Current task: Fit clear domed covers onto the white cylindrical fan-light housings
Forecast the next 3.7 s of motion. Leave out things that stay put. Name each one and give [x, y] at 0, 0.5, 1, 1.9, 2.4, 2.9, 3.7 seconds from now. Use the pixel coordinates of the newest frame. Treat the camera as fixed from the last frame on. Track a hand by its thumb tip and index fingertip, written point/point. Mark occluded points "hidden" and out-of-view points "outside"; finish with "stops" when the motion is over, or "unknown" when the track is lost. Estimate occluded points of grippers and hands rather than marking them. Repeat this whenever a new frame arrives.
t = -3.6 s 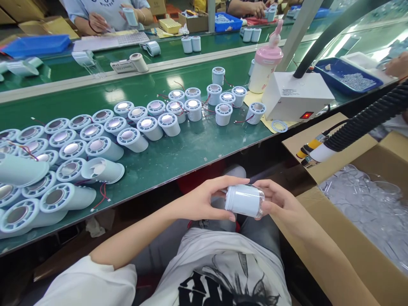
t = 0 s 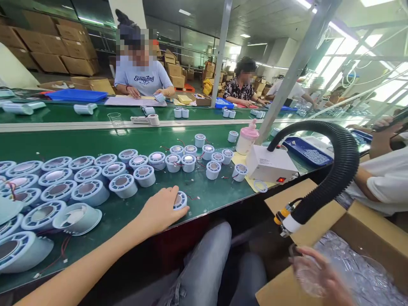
white cylindrical fan-light housing: [179, 201] [207, 275] [209, 282] [224, 267] [228, 280] stops
clear domed cover: [308, 272] [238, 254] [238, 275] [240, 275] [246, 285] [249, 287] [250, 288]
left hand: [187, 206]/[179, 203] [229, 257]/[222, 274] [230, 278]/[224, 278] [223, 285]/[231, 248] outside/[239, 254] outside/[240, 256] outside/[238, 259]
right hand: [329, 272]/[302, 252] [234, 263]/[227, 247] [234, 294]/[232, 290] [237, 294]/[232, 265] [241, 303]/[239, 266] [245, 283]/[241, 262] [243, 254]/[233, 292]

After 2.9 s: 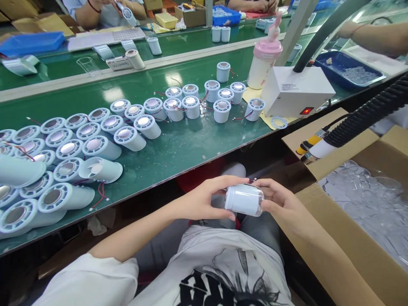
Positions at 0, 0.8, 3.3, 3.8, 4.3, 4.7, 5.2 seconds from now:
white cylindrical fan-light housing: [243, 201] [242, 201] [197, 69] stops
clear domed cover: [259, 203] [259, 204] [197, 75] stops
white cylindrical fan-light housing: [148, 127] [148, 127] [148, 127] [204, 162] [224, 192] [230, 188] [236, 188]
clear domed cover: hidden hidden hidden [263, 193] [246, 180] [247, 194] [249, 191]
left hand: [238, 224]/[251, 183] [236, 228]/[250, 184] [160, 136]/[153, 127] [207, 164]/[203, 152] [238, 187]/[238, 187] [238, 206]/[241, 179] [237, 203]/[242, 173]
right hand: [256, 201]/[251, 187] [254, 181]/[245, 208] unknown

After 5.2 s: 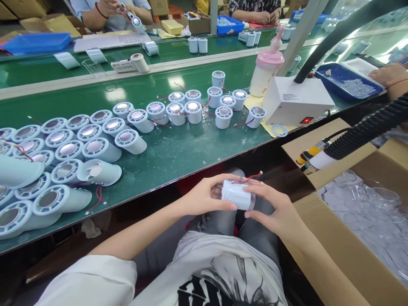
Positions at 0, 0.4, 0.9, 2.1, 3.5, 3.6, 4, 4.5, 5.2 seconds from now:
white cylindrical fan-light housing: [237, 196] [240, 201] [241, 206] [241, 202] [239, 206] [240, 207] [239, 206] [241, 208] [259, 202]
clear domed cover: [250, 200] [255, 204] [258, 208] [258, 205] [268, 213] [269, 214] [271, 214] [268, 216] [273, 208]
left hand: [238, 211]/[243, 180] [238, 223]/[248, 183] [237, 231]/[250, 186] [239, 221]/[245, 185] [239, 222]/[256, 205] [240, 220]/[258, 210] [233, 219]/[251, 229] [240, 225]/[251, 225] [247, 220]/[260, 182]
right hand: [247, 212]/[243, 191] [252, 218]/[250, 194] [255, 213]/[250, 193] [254, 206]/[252, 187] [264, 232]/[271, 199] [265, 232]/[271, 199] [270, 232]/[274, 198] [268, 235]/[272, 201] [262, 218]/[266, 192]

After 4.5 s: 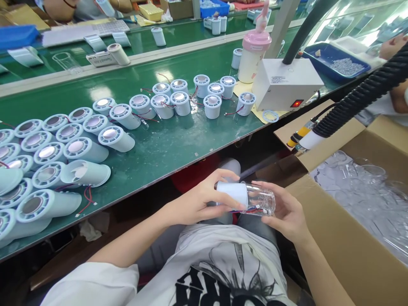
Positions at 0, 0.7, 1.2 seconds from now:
white cylindrical fan-light housing: [232, 196] [249, 189] [244, 196]
clear domed cover: [260, 201] [264, 193] [256, 199]
left hand: [232, 212]/[243, 211] [239, 207]/[251, 169] [235, 216]/[245, 175]
right hand: [260, 219]/[263, 186] [255, 204]/[257, 178] [250, 213]/[249, 184]

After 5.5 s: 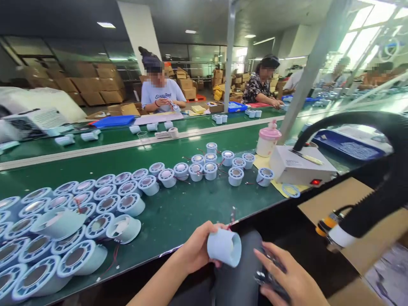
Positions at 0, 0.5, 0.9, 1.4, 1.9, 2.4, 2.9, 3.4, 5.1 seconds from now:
white cylindrical fan-light housing: [224, 247] [251, 259] [254, 260] [262, 274] [265, 289] [268, 294] [270, 295] [271, 296] hidden
clear domed cover: [269, 274] [271, 273] [273, 267] [282, 285] [289, 301] outside outside outside hidden
left hand: [221, 231]/[228, 235] [265, 292]/[260, 246] [262, 294]/[258, 242] outside/[270, 252] outside/[274, 256] outside/[276, 261] outside/[279, 262] outside/[280, 271] unknown
right hand: [265, 277]/[250, 256] [268, 269]/[269, 281] [284, 265]/[279, 265] [280, 300]/[272, 270] outside/[276, 276] outside/[279, 276] [291, 272]/[280, 291] [283, 267]/outside unknown

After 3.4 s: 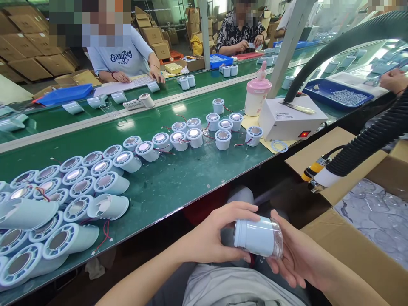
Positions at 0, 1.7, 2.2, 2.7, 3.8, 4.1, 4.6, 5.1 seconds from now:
white cylindrical fan-light housing: [254, 236] hidden [206, 103] stops
clear domed cover: [277, 241] hidden [206, 109] stops
white cylindrical fan-light housing: [147, 151] hidden [141, 159] [208, 221] [246, 216] [248, 221] [250, 226] [251, 224]
clear domed cover: hidden hidden hidden [246, 214] [262, 220] [266, 225] [269, 229] [271, 228]

